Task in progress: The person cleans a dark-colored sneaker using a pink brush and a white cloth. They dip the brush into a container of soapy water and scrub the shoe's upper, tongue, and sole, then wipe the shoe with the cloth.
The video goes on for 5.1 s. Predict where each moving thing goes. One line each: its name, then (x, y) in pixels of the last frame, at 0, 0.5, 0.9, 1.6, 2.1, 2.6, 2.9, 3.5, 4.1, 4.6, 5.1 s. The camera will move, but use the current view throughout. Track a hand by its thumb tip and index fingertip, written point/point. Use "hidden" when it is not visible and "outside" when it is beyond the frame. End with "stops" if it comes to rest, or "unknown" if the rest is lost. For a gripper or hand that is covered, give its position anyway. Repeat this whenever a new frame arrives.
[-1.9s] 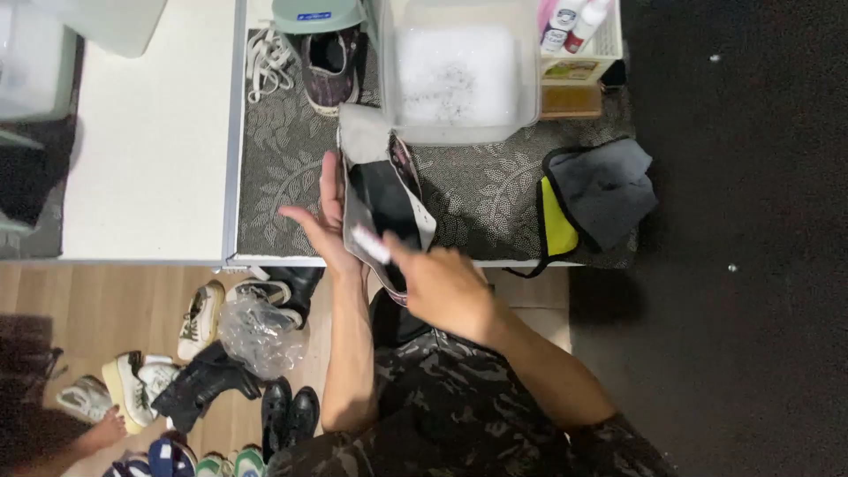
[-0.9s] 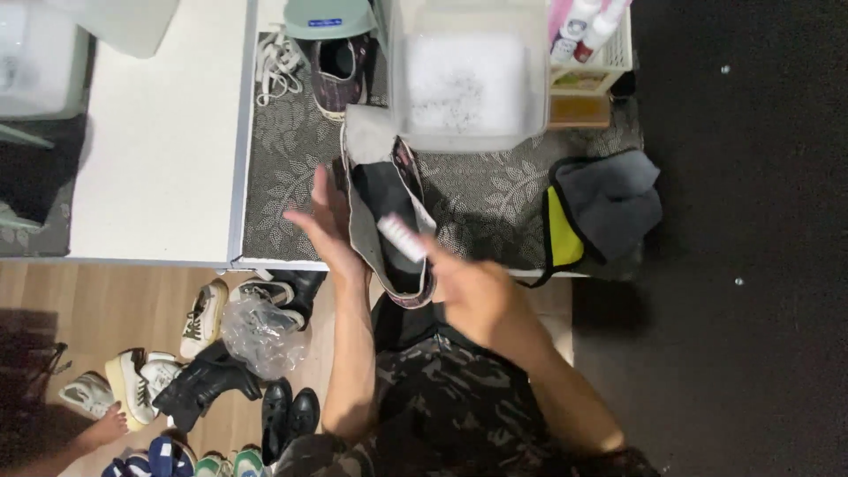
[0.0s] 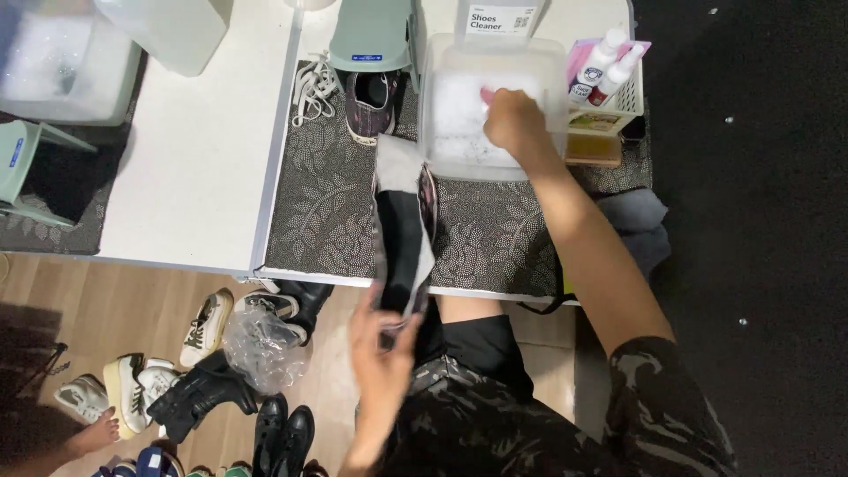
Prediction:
dark sneaker with white lining: (403, 232) (391, 262) (455, 254) (455, 254) (455, 252) (456, 251) (455, 251) (458, 252) (454, 254) stops
pink brush: (489, 97) (492, 115) (510, 115) (509, 110) (508, 105) (508, 126) (511, 123) (495, 143) (406, 189) (407, 197) (407, 203)
left hand: (416, 321)/(403, 326) (304, 288)/(286, 285) (374, 231)/(373, 217) (379, 230)/(384, 190) (382, 230)/(368, 195) (391, 203)/(393, 189) (388, 207)/(389, 188) (379, 199)/(385, 182) (376, 196)/(399, 179) (377, 188)/(400, 177) (381, 197)/(407, 185)
right hand: (499, 117)/(485, 94) (525, 126)/(517, 134) (532, 120)/(525, 120) (538, 116)/(539, 123) (536, 120)/(533, 118) (526, 136)/(539, 142) (528, 130)/(534, 134) (526, 129)/(525, 138) (399, 195)/(431, 201) (410, 203)/(413, 199) (442, 201)/(441, 208)

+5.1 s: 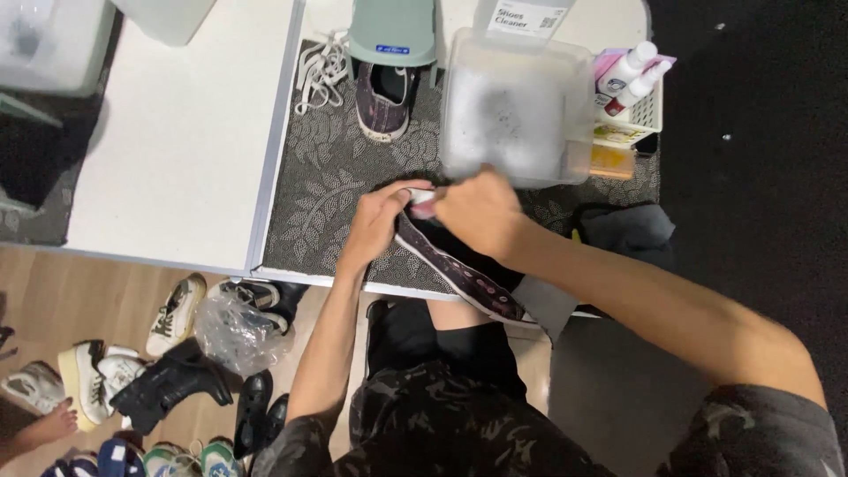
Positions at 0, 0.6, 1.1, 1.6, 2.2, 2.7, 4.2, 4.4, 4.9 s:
dark sneaker with white lining: (472, 268) (471, 276) (474, 274) (473, 287) (475, 276) (459, 268) (448, 275) (438, 247) (442, 244)
pink brush: (424, 205) (428, 205) (432, 205) (436, 209) (441, 212) (488, 207) (543, 199) (483, 175) (455, 166)
left hand: (402, 200)/(429, 189) (405, 200)/(428, 189) (411, 198)/(438, 186) (407, 202)/(433, 185) (411, 202)/(437, 186) (399, 233)/(380, 199) (403, 293)/(393, 262) (412, 250)/(383, 219) (413, 190)/(370, 149)
right hand: (461, 207)/(458, 212) (436, 195)/(442, 218) (464, 208)/(461, 214) (433, 219)/(430, 219) (463, 219)/(475, 222) (478, 232)/(491, 251) (514, 244)/(516, 248) (468, 195)/(475, 222) (475, 189)/(480, 205)

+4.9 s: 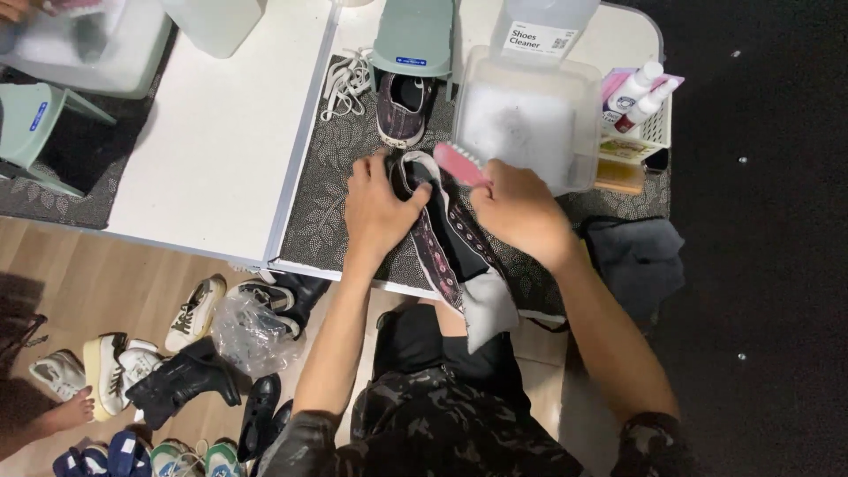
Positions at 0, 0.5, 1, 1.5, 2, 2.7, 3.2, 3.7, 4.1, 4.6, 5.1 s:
dark sneaker with white lining: (450, 245) (453, 243) (441, 247) (446, 252) (451, 256) (447, 273) (447, 274) (447, 267) (449, 277) (449, 274) (452, 282)
pink brush: (464, 168) (435, 179) (437, 230) (450, 206) (436, 177) (441, 195) (438, 195) (444, 187) (442, 195) (437, 195) (442, 199)
left hand: (425, 192)/(387, 153) (417, 186)/(398, 154) (401, 210)/(399, 164) (402, 199)/(399, 163) (406, 205)/(422, 167) (418, 217)/(443, 173) (420, 222)/(448, 179) (415, 221)/(444, 175) (411, 223)/(436, 177) (412, 228)/(433, 179) (417, 215)/(435, 181)
right hand: (482, 190)/(487, 207) (453, 172)/(456, 184) (456, 238)/(452, 234) (444, 202)/(446, 211) (425, 177)/(434, 186) (437, 189)/(439, 190) (438, 188)/(435, 196) (435, 189)/(430, 194) (438, 183)/(437, 187) (431, 190)/(429, 197) (439, 191)/(436, 195)

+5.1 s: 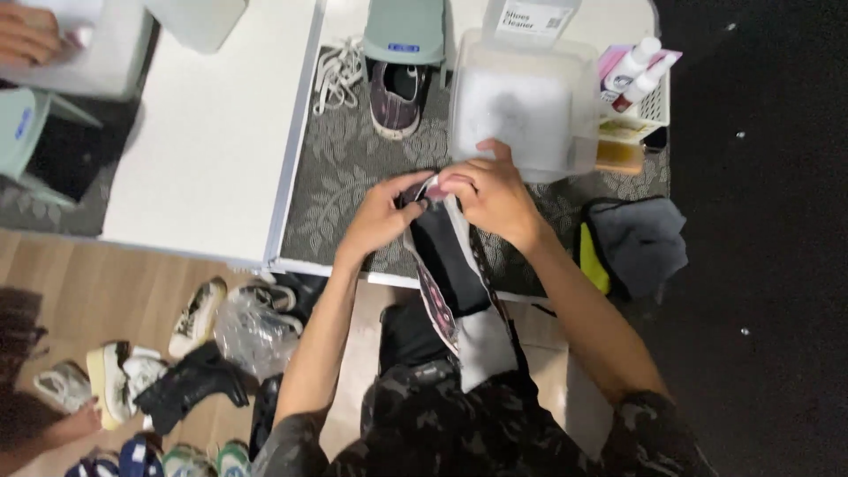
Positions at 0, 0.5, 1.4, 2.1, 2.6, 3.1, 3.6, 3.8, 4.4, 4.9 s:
pink brush: (444, 188) (438, 188) (498, 140) (487, 133) (549, 111) (547, 126) (550, 95) (554, 97) (552, 119) (554, 127)
left hand: (419, 205)/(435, 170) (427, 177)/(437, 179) (431, 183)/(431, 167) (424, 186)/(425, 169) (423, 185)/(423, 169) (418, 185)/(423, 171) (419, 185)/(422, 173) (420, 185)/(423, 172) (420, 185)/(423, 172) (432, 212)/(429, 162)
right hand: (440, 179)/(437, 183) (443, 177)/(440, 184) (522, 136)/(516, 130) (519, 117)/(514, 116) (578, 117)/(581, 119) (561, 117)/(551, 137) (578, 106)/(566, 107) (588, 99)/(578, 100) (583, 118)/(564, 105) (568, 138)/(560, 121)

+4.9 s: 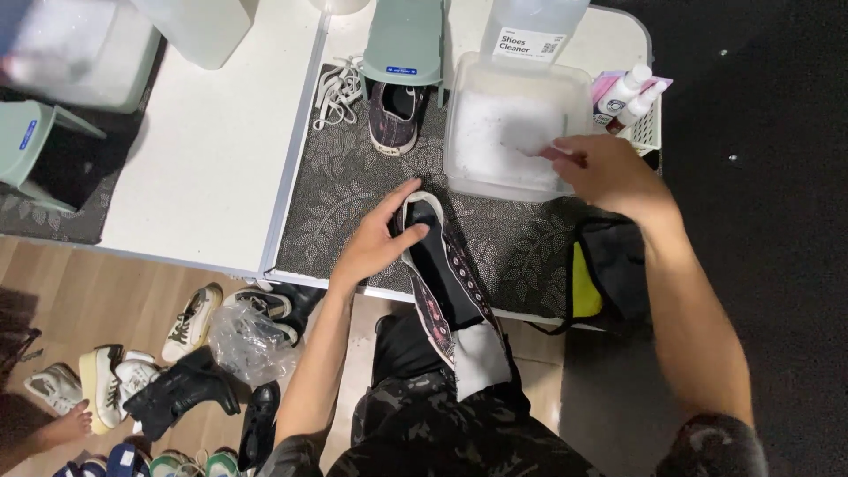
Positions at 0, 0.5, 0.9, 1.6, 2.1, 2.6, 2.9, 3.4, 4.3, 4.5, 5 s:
pink brush: (543, 150) (526, 134) (446, 220) (416, 214) (418, 205) (416, 211) (414, 214) (408, 208) (429, 218) (454, 230) (456, 237)
left hand: (423, 230)/(421, 182) (407, 247)/(416, 185) (401, 249)/(416, 185) (397, 246)/(416, 186) (405, 248)/(418, 185) (404, 244)/(423, 184) (401, 249)/(429, 186) (397, 249)/(428, 188) (394, 248)/(421, 189) (394, 248)/(376, 202) (444, 334)/(410, 306)
right hand: (557, 161)/(550, 143) (526, 162)/(531, 145) (451, 214)/(450, 207) (423, 211)/(414, 218) (422, 207)/(418, 209) (427, 199)/(434, 209) (440, 212)/(433, 209) (435, 201)/(439, 215) (465, 214)/(469, 230) (490, 239)/(493, 251) (442, 234)/(499, 247)

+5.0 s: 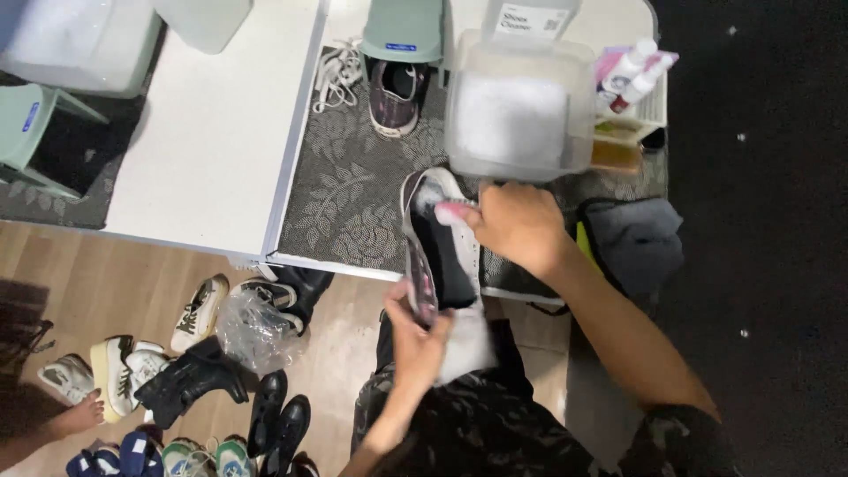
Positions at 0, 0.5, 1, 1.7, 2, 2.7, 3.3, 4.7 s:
dark sneaker with white lining: (443, 258) (345, 221) (394, 209) (388, 287) (369, 245) (380, 202) (412, 203) (485, 216)
pink brush: (457, 213) (394, 246) (428, 235) (447, 253) (442, 242) (436, 212) (452, 218) hidden
left hand: (447, 313)/(412, 286) (306, 207)/(343, 182) (372, 195)/(372, 168) (309, 370)/(354, 287) (329, 250)/(298, 219) (413, 251)/(342, 220) (364, 165)/(362, 153) (483, 174)/(477, 175)
right hand: (443, 210)/(501, 223) (406, 247)/(419, 277) (431, 244)/(442, 263) (444, 248)/(448, 253) (437, 246)/(450, 258) (443, 221)/(453, 239) (463, 220)/(475, 231) (476, 245)/(473, 237)

